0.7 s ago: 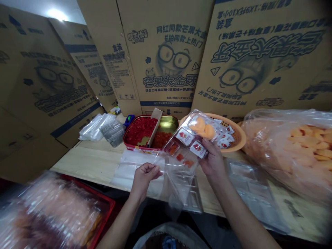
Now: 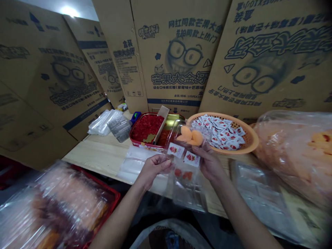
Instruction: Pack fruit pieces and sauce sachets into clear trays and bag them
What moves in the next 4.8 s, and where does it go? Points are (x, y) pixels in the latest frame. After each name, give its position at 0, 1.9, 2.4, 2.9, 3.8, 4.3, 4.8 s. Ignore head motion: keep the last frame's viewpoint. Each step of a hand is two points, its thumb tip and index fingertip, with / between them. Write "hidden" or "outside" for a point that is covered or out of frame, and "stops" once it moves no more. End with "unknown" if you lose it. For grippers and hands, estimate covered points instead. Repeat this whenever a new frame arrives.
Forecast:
filled clear plastic tray: (185, 154) outside hidden hidden hidden hidden hidden
clear plastic bag: (182, 181) outside hidden hidden hidden hidden hidden
clear compartment tray: hidden hidden hidden (250, 203) (233, 201) stops
stack of clear trays: (259, 198) (259, 198) (259, 198) (252, 207) (233, 204) stops
left hand: (169, 161)/(170, 159) outside unknown

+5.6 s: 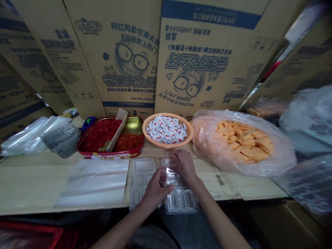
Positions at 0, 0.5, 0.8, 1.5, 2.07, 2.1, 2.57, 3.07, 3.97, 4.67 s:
clear compartment tray: (175, 183) (181, 186) (181, 185) (180, 188) (179, 184) (179, 184) (169, 182) (140, 180) (135, 166) (129, 167)
orange mango-shaped piece: hidden hidden hidden (178, 163) (172, 161) (172, 161) (157, 159) (133, 159) (127, 153) (122, 152)
orange mango-shaped piece: hidden hidden hidden hidden hidden hidden (179, 150) (143, 158) (135, 150) (130, 149)
left hand: (172, 186)/(164, 168) (176, 181)/(169, 167) (178, 185)/(172, 166) (177, 185)/(173, 165) (171, 182)/(167, 163) (170, 182)/(167, 163) (155, 181)/(152, 161) (130, 180)/(131, 162) (125, 170)/(124, 157) (122, 177)/(122, 155)
right hand: (173, 157)/(171, 154) (243, 147)/(244, 145) (249, 152)/(246, 149) (182, 159)/(175, 159) (232, 144)/(233, 144) (233, 144)/(233, 144) (185, 149)/(185, 143) (147, 155)/(143, 154) (161, 135)/(159, 134) (123, 163)/(127, 164)

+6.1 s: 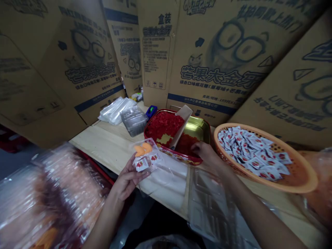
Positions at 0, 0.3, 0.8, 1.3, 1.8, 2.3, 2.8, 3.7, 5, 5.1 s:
clear compartment tray: (155, 165) (155, 164) (155, 160) (154, 162) (152, 160) (149, 162) (145, 161) (143, 162) (147, 165) (148, 166)
orange mango-shaped piece: (139, 151) (140, 147) (141, 146) (140, 147) (139, 147) (136, 147) (132, 147) (132, 147) (136, 151) (136, 152)
orange mango-shaped piece: (147, 147) (148, 144) (149, 143) (147, 144) (147, 144) (144, 144) (140, 144) (140, 144) (143, 148) (144, 149)
white and red sauce sachet: (141, 164) (142, 160) (144, 158) (143, 158) (143, 159) (140, 158) (136, 159) (135, 159) (139, 163) (139, 164)
white and red sauce sachet: (154, 158) (155, 154) (157, 153) (155, 153) (155, 153) (152, 153) (147, 153) (147, 153) (151, 157) (152, 158)
small orange gummy: hidden hidden (169, 165) (170, 166) (166, 167) (162, 167) (158, 165) (157, 167) (162, 172) (162, 173)
small orange gummy: hidden hidden hidden (166, 167) (158, 171) (146, 172) (142, 172) (141, 173) (145, 177) (146, 178)
left hand: (142, 175)/(138, 153) (143, 170)/(139, 149) (144, 169)/(140, 148) (143, 169)/(139, 148) (144, 169)/(140, 148) (140, 169)/(136, 149) (136, 167)/(132, 149) (136, 168)/(131, 150) (140, 174)/(135, 153) (140, 175)/(136, 154)
right hand: (195, 151)/(190, 151) (192, 147)/(189, 145) (168, 160)/(167, 161) (167, 160)/(166, 160) (156, 166)/(155, 167) (181, 150)/(179, 149) (191, 151)/(188, 151) (156, 141)/(158, 141) (158, 172)/(152, 167) (168, 168)/(163, 165)

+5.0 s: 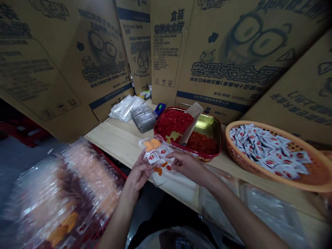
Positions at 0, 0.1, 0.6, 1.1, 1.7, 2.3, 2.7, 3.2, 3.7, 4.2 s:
clear compartment tray: (160, 159) (160, 160) (164, 163) (164, 167) (184, 187) (191, 185) (224, 194) (235, 197) (217, 200) (240, 216)
orange mango-shaped piece: (148, 146) (149, 147) (153, 150) (153, 152) (173, 163) (179, 160) (218, 165) (238, 169) (214, 168) (224, 180)
orange mango-shaped piece: (156, 143) (156, 144) (161, 147) (162, 150) (175, 155) (189, 160) (232, 170) (254, 176) (230, 173) (240, 180)
white and red sauce sachet: (152, 157) (152, 158) (157, 163) (157, 166) (174, 179) (178, 179) (212, 180) (225, 182) (206, 190) (225, 211)
white and red sauce sachet: (163, 151) (164, 152) (169, 158) (169, 161) (182, 170) (196, 179) (234, 193) (248, 199) (230, 201) (253, 215)
small orange gummy: (174, 166) (175, 167) (179, 174) (179, 179) (201, 206) (206, 209) (237, 224) (244, 229) (235, 235) outside
small orange gummy: (158, 170) (159, 171) (161, 177) (161, 181) (177, 200) (180, 205) (205, 202) (213, 200) (202, 221) outside
small red gummy: (169, 167) (168, 169) (173, 175) (173, 180) (192, 205) (195, 206) (223, 212) (230, 217) (219, 228) outside
clear plastic tray lid: hidden hidden (216, 198) (217, 198) (185, 178) (192, 183) (224, 196) (233, 199) (216, 202) (238, 218)
clear plastic bag: hidden hidden hidden hidden hidden hidden (170, 172) (179, 166) (170, 168) (191, 211)
left hand: (153, 167)/(148, 147) (153, 168)/(148, 148) (157, 173)/(152, 151) (157, 176)/(153, 153) (167, 179)/(171, 162) (181, 185)/(177, 161) (182, 171)/(183, 161) (180, 164)/(181, 161) (190, 183)/(196, 171) (199, 175)/(193, 179)
right hand: (172, 166)/(165, 161) (181, 162)/(176, 159) (211, 168)/(208, 165) (217, 164)/(212, 168) (169, 143)/(171, 144) (191, 156)/(191, 151) (231, 182)/(227, 176) (247, 189)/(246, 185) (232, 189)/(226, 178) (249, 196)/(241, 186)

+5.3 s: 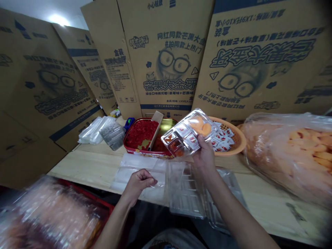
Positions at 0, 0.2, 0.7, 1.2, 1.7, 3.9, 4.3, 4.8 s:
clear compartment tray: (188, 135) (183, 136) (174, 152) (161, 169) (157, 178) hidden hidden hidden
orange mango-shaped piece: (197, 123) (194, 125) (178, 134) (159, 147) (155, 155) hidden hidden hidden
orange mango-shaped piece: (205, 129) (202, 131) (187, 136) (169, 148) (164, 155) hidden hidden hidden
white and red sauce sachet: (182, 130) (179, 131) (167, 147) (154, 165) (150, 171) hidden hidden hidden
white and red sauce sachet: (192, 142) (190, 143) (182, 154) (168, 167) (165, 174) hidden hidden hidden
small orange gummy: hidden hidden (176, 171) (167, 190) (163, 204) hidden hidden hidden
small orange gummy: hidden hidden (159, 162) (146, 190) (142, 199) hidden hidden hidden
small red gummy: hidden hidden (169, 168) (158, 190) (154, 203) hidden hidden hidden
clear plastic tray lid: (187, 134) (183, 137) (173, 153) (161, 171) (157, 179) hidden hidden hidden
clear plastic bag: (166, 181) (166, 181) (162, 188) (155, 198) (152, 201) hidden hidden hidden
left hand: (155, 179)/(150, 179) (154, 173)/(150, 177) (152, 169)/(150, 168) (149, 164)/(151, 163) (144, 167)/(147, 166) unknown
right hand: (199, 135)/(201, 130) (196, 137)/(197, 134) (183, 145)/(185, 140) (169, 157)/(168, 152) (164, 161)/(163, 147) (215, 169)/(210, 165) (216, 167)/(211, 165) (232, 165)/(223, 162)

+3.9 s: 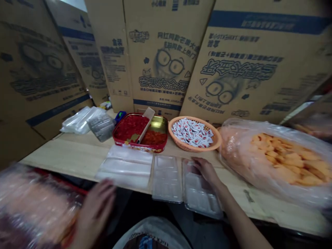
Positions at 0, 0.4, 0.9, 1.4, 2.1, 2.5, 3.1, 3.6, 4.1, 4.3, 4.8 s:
clear compartment tray: (200, 186) (201, 185) (202, 183) (203, 187) (205, 184) (204, 185) (205, 188) (203, 183) (203, 181) (204, 183) (199, 178)
orange mango-shaped piece: hidden hidden hidden hidden (254, 151) (217, 162) (213, 166) (205, 161) (203, 160) (205, 161) (193, 155)
right hand: (195, 162)/(192, 159) (196, 160)/(193, 158) (208, 157)/(202, 155) unknown

